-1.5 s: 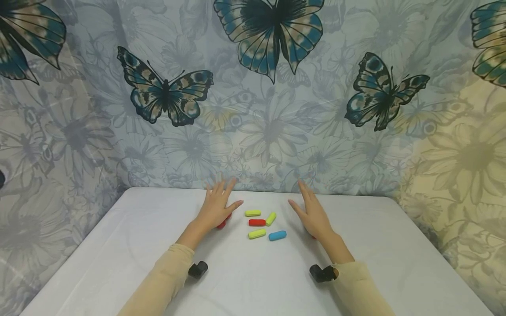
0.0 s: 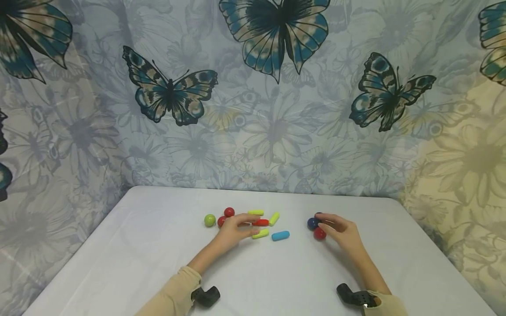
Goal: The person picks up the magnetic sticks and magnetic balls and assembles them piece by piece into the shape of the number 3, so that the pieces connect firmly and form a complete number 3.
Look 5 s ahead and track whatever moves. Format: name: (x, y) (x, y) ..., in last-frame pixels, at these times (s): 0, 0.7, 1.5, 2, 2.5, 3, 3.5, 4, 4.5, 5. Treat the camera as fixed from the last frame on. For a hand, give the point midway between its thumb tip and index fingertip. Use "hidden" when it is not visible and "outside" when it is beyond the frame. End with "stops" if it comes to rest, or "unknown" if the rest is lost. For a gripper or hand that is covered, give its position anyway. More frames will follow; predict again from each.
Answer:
yellow-green magnetic stick: (261, 234) (261, 234) (261, 234) (260, 233) (261, 235) (264, 238) (267, 245) stops
red magnetic ball: (319, 234) (319, 234) (319, 234) (319, 234) (317, 233) (311, 235) (302, 237) (296, 241) (292, 243) (288, 244)
left hand: (267, 225) (267, 232) (266, 234) (265, 234) (266, 237) (269, 240) (273, 247) stops
right hand: (326, 221) (326, 228) (327, 232) (327, 232) (324, 233) (318, 233) (310, 236) (303, 240) (299, 242) (296, 244)

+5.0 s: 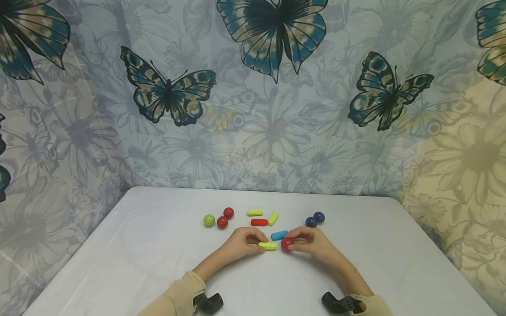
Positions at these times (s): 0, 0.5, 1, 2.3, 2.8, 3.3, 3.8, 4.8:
left hand: (273, 248) (273, 248) (273, 247) (267, 231) (246, 211) (227, 206) (221, 212) (219, 217)

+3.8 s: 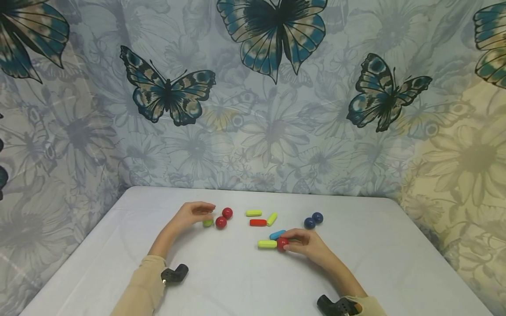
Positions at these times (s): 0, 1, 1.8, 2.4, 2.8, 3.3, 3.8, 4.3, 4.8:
yellow-green magnetic ball: (208, 221) (208, 219) (214, 215) (228, 218) (237, 225) (245, 233) (248, 238) (251, 242) (252, 244)
left hand: (220, 212) (218, 217) (225, 213) (239, 218) (247, 225) (255, 233) (259, 238) (261, 242) (263, 244)

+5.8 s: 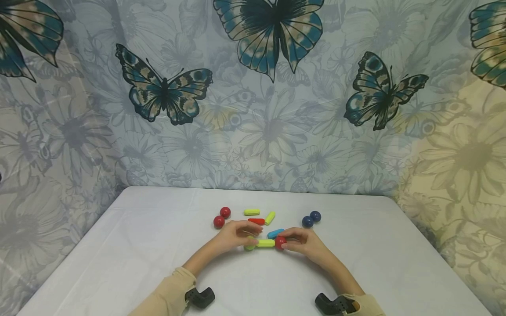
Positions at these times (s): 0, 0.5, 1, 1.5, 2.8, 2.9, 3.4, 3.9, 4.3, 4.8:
right hand: (287, 242) (287, 241) (288, 238) (289, 234) (283, 228) stops

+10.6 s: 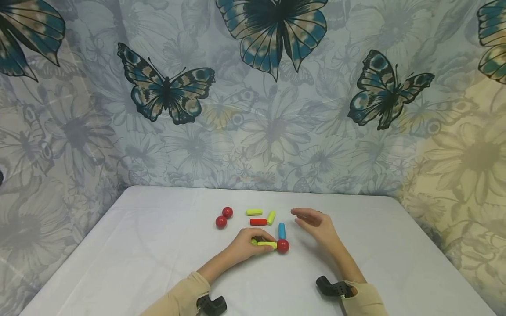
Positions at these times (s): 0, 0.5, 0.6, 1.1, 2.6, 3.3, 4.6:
dark blue magnetic ball: (311, 219) (311, 219) (311, 219) (311, 219) (303, 224) (297, 223) (286, 217)
right hand: (301, 216) (309, 214) (310, 214) (311, 216) (306, 224) (300, 223) (290, 215)

